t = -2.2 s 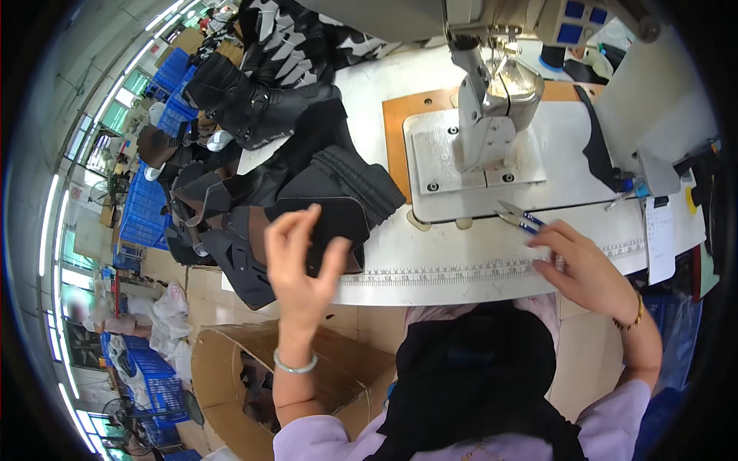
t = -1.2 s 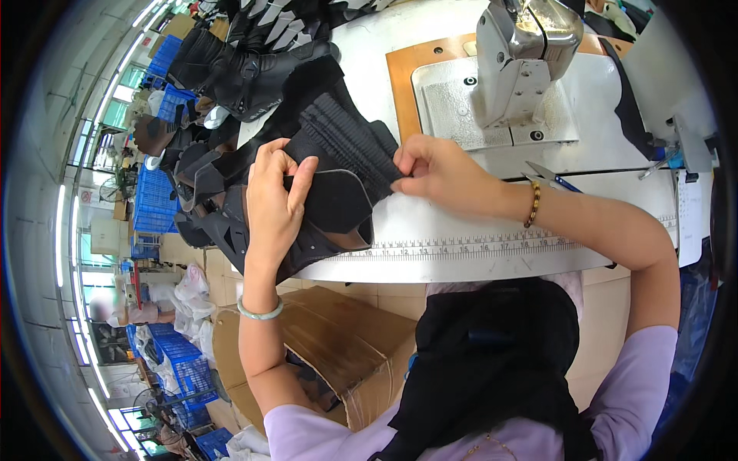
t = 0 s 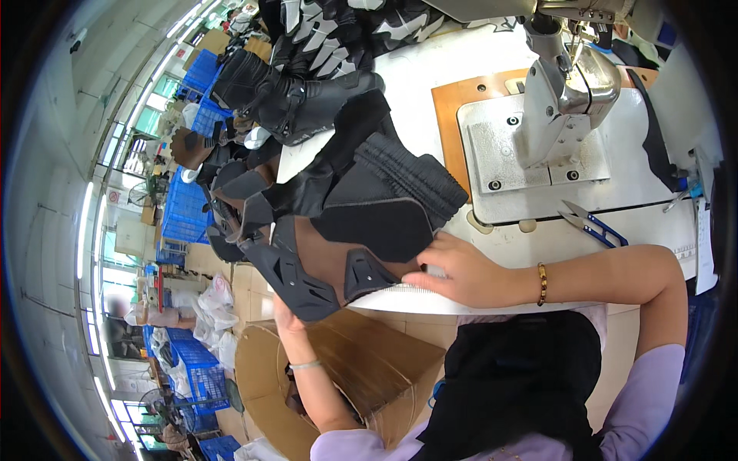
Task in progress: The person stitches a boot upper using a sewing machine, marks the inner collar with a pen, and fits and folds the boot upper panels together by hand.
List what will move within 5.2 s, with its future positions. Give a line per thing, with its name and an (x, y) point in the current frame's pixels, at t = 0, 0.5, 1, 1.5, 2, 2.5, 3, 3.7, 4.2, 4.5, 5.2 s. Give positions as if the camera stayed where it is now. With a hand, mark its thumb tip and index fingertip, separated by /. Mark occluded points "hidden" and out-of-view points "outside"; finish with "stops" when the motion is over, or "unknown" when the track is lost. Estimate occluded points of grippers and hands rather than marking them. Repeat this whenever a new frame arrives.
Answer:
black and brown boot upper: (346, 225) (354, 222) (360, 214) (390, 223) (361, 210) (331, 208) (348, 209) (375, 233) (381, 233) (378, 223) (358, 196)
left hand: (275, 279)/(288, 265) (318, 300)/(324, 289) (297, 287)/(297, 276) (422, 239)/(392, 179) (337, 156)/(336, 168) (283, 140)/(292, 141) (336, 170)/(330, 178) (389, 218)/(382, 166) (408, 198)/(386, 194) (394, 168)/(379, 166) (361, 119)/(355, 121)
right hand: (409, 287)/(419, 267) (426, 265)/(434, 261) (443, 267)/(450, 254) (460, 244)/(455, 232) (429, 223)/(427, 218) (396, 214)/(392, 209) (404, 257)/(408, 232) (438, 269)/(445, 258) (434, 267)/(459, 258) (444, 245)/(445, 236) (427, 195)/(415, 184)

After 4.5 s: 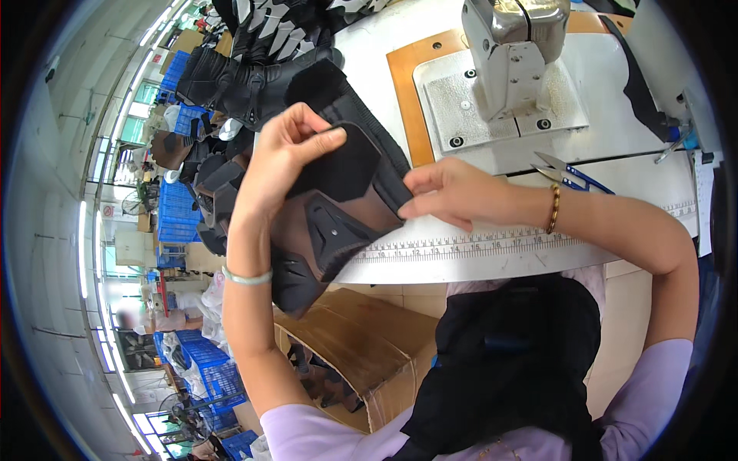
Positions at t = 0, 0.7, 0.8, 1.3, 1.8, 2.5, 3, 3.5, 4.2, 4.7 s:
black and brown boot upper: (332, 194) (308, 169) (309, 168) (310, 166) (321, 174) (340, 190) (352, 196) (356, 195) (303, 259) (300, 288)
left hand: (342, 136)/(326, 136) (305, 93)/(301, 96) (305, 94)/(300, 94) (310, 95)/(304, 95) (320, 111)/(308, 113) (361, 149)/(333, 104) (374, 153)/(362, 116) (369, 144)/(340, 120) (306, 406)/(279, 400) (305, 416)/(284, 410)
right hand: (404, 210)/(408, 201) (374, 159)/(367, 150) (375, 160)/(366, 150) (375, 167)/(369, 155) (384, 207)/(390, 168) (414, 225)/(424, 202) (423, 226)/(431, 207) (434, 211)/(424, 193) (436, 320)/(415, 321) (430, 348)/(425, 339)

